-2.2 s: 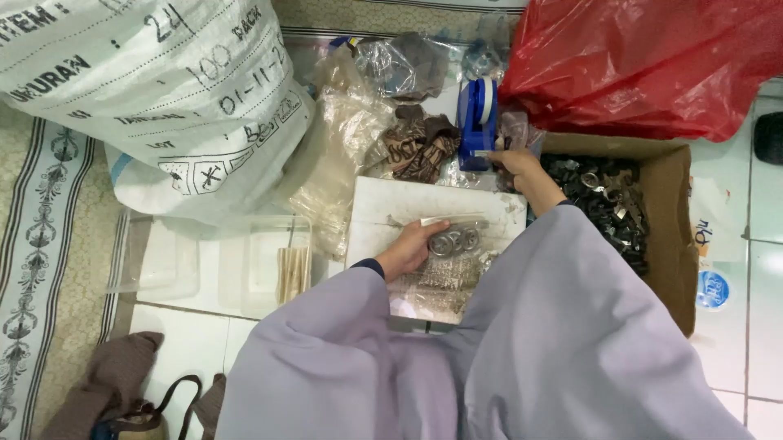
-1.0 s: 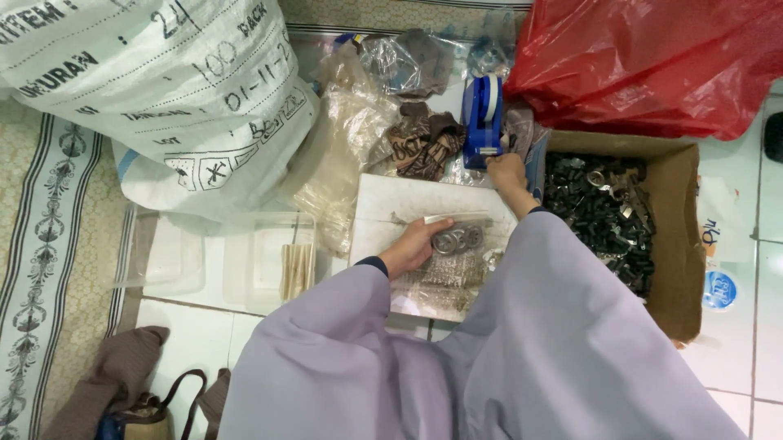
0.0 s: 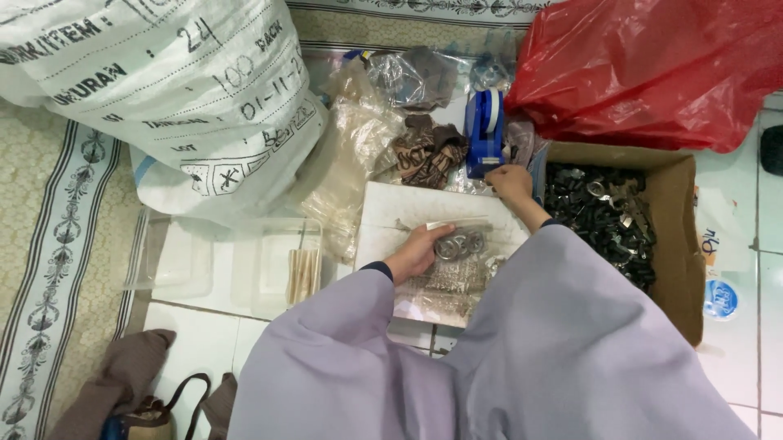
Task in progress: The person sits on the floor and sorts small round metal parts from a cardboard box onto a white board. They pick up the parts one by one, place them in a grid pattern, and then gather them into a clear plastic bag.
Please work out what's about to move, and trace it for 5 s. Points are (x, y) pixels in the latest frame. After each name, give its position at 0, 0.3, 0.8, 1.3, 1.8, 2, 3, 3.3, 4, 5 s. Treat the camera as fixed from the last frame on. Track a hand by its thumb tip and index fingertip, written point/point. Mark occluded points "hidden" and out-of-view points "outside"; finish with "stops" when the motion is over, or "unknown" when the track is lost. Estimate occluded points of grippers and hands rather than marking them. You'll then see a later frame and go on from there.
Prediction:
small clear bag of metal parts: (460, 242) (452, 232) (440, 219) (437, 220) (440, 214) (439, 216) (375, 216) (319, 231) (307, 266) (310, 259)
strip of clear tape: (485, 178) (483, 184) (445, 204) (439, 201) hidden hidden hidden hidden hidden hidden
left hand: (459, 228)/(460, 224) (448, 216)/(448, 216) (440, 205)/(440, 206) (435, 199)/(443, 203) (423, 197)/(434, 200) (426, 195)/(437, 196) (376, 220)/(374, 209) (318, 242)/(315, 231) (305, 271)/(302, 274) (329, 282)/(302, 265)
right hand: (489, 179)/(490, 179) (486, 182)/(488, 180) (444, 207)/(442, 203) (438, 202)/(440, 200) (436, 207)/(463, 173) (439, 225)/(443, 186) (385, 213)/(379, 202) (331, 224)/(326, 219) (298, 254)/(293, 254) (335, 261)/(315, 238)

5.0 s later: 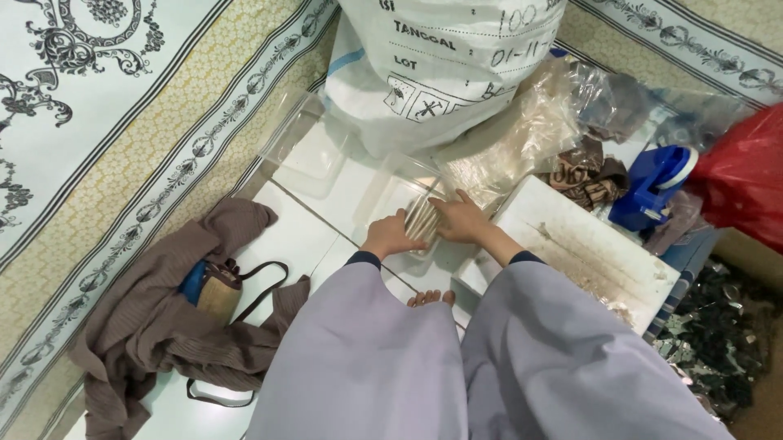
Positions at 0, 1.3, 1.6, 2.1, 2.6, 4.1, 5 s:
left hand: (431, 246)/(405, 218) (515, 168)/(505, 140) (565, 161)/(551, 157) (609, 232)/(628, 210) (683, 319)/(715, 306) (590, 341)/(624, 326) (692, 336)/(686, 327)
right hand: (437, 230)/(428, 200) (535, 197)/(542, 171) (571, 200)/(581, 183) (627, 253)/(651, 223) (684, 355)/(723, 328) (624, 353)/(627, 336) (709, 344)/(708, 337)

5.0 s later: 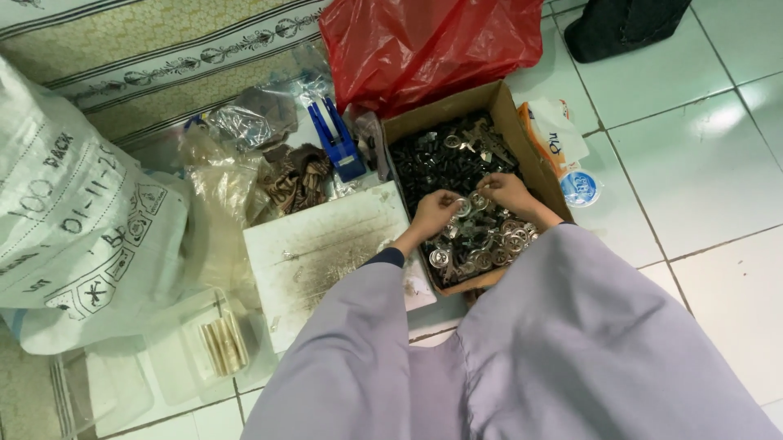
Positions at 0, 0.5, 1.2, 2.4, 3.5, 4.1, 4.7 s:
round silver metal part: (462, 207) (456, 193) (457, 191) (442, 191) (360, 206) (366, 209) (366, 209)
left hand: (462, 202)/(459, 197) (453, 189)/(450, 190) (456, 187)/(457, 189) (442, 193)/(439, 184) (369, 229)/(366, 207) (407, 181)/(390, 150) (461, 236)/(458, 207)
right hand: (478, 193)/(477, 186) (459, 194)/(462, 190) (454, 195)/(457, 182) (448, 191)/(444, 181) (376, 237)/(368, 214) (425, 190)/(412, 168) (488, 229)/(469, 208)

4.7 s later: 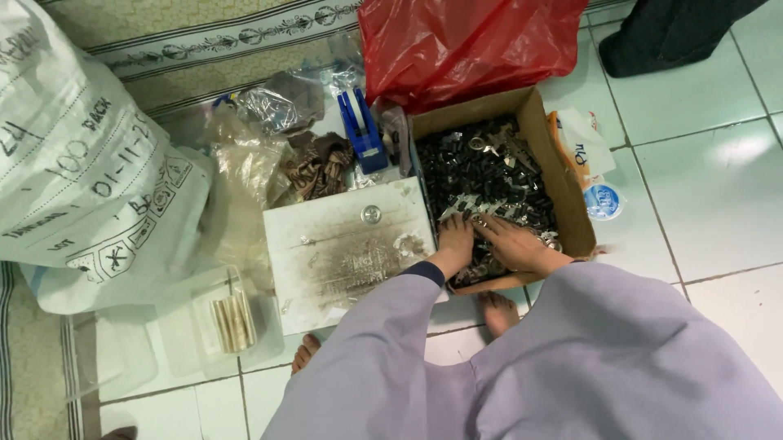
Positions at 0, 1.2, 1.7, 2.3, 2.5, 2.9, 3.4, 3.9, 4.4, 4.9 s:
round silver metal part: hidden (416, 190) (349, 228) (352, 221) stops
left hand: (467, 251)/(466, 222) (413, 189)/(411, 183) (348, 230)/(342, 211) (373, 253)/(359, 219) (375, 254)/(361, 219) (384, 247)/(371, 210) (485, 241)/(479, 207) (477, 254)/(472, 221) (461, 261)/(464, 246) (483, 215)/(478, 206)
right hand: (495, 248)/(477, 225) (435, 192)/(435, 183) (376, 253)/(371, 232) (379, 242)/(375, 220) (379, 245)/(375, 223) (393, 233)/(383, 212) (503, 242)/(479, 219) (502, 259)/(484, 231) (512, 253)/(499, 232) (490, 223)/(485, 212)

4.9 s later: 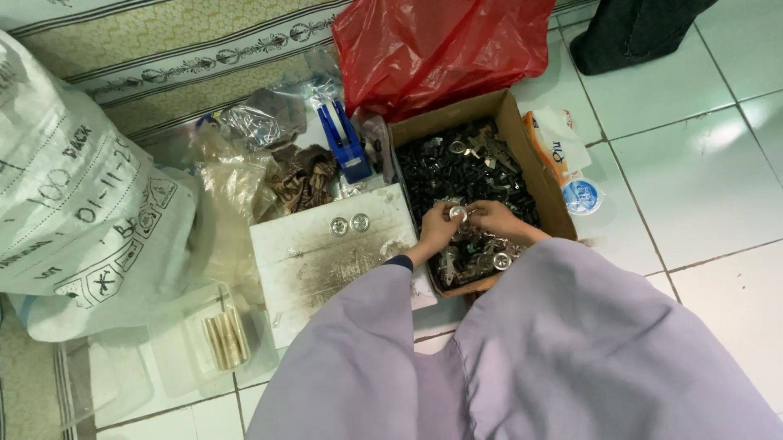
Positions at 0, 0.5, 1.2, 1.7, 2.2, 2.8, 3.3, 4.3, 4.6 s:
round silver metal part: (458, 214) (453, 208) (441, 196) (346, 217) (318, 229) (322, 225) stops
left hand: (461, 214)/(456, 206) (458, 211)/(449, 201) (438, 203)/(436, 192) (337, 222)/(336, 215) (311, 230)/(304, 213) (344, 249)/(336, 224) (343, 248)/(336, 223) (472, 244)/(469, 217) (468, 230)/(465, 208)
right hand: (468, 220)/(463, 210) (482, 205)/(480, 201) (447, 195)/(447, 187) (391, 235)/(382, 216) (357, 260)/(347, 231) (352, 256)/(346, 224) (357, 257)/(346, 225) (495, 249)/(475, 227) (488, 245)/(471, 222)

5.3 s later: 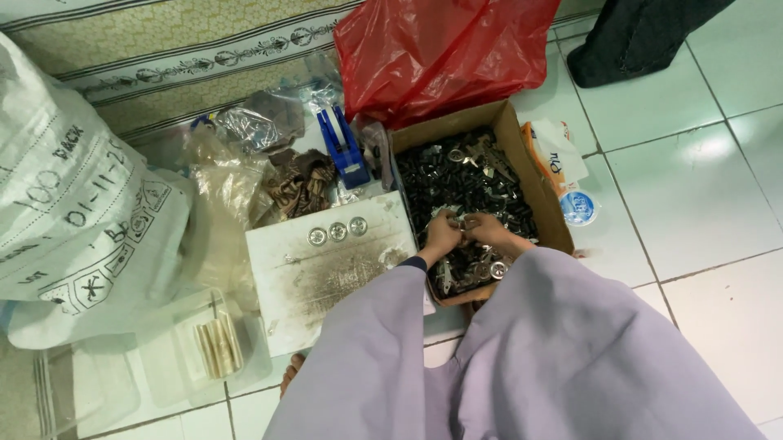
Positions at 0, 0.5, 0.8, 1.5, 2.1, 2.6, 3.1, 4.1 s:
round silver metal part: (461, 224) (463, 214) (441, 204) (375, 247) (367, 245) (368, 246) (367, 247) (364, 251)
left hand: (463, 233)/(456, 216) (467, 209)/(464, 216) (439, 216)/(442, 216) (345, 273)/(332, 247) (350, 264)/(339, 238) (352, 260)/(337, 231) (389, 235)/(381, 202) (460, 250)/(466, 242)
right hand: (463, 236)/(465, 218) (465, 213)/(466, 205) (442, 208)/(443, 198) (371, 251)/(367, 245) (361, 251)/(355, 233) (365, 248)/(356, 233) (424, 219)/(420, 199) (478, 261)/(476, 237)

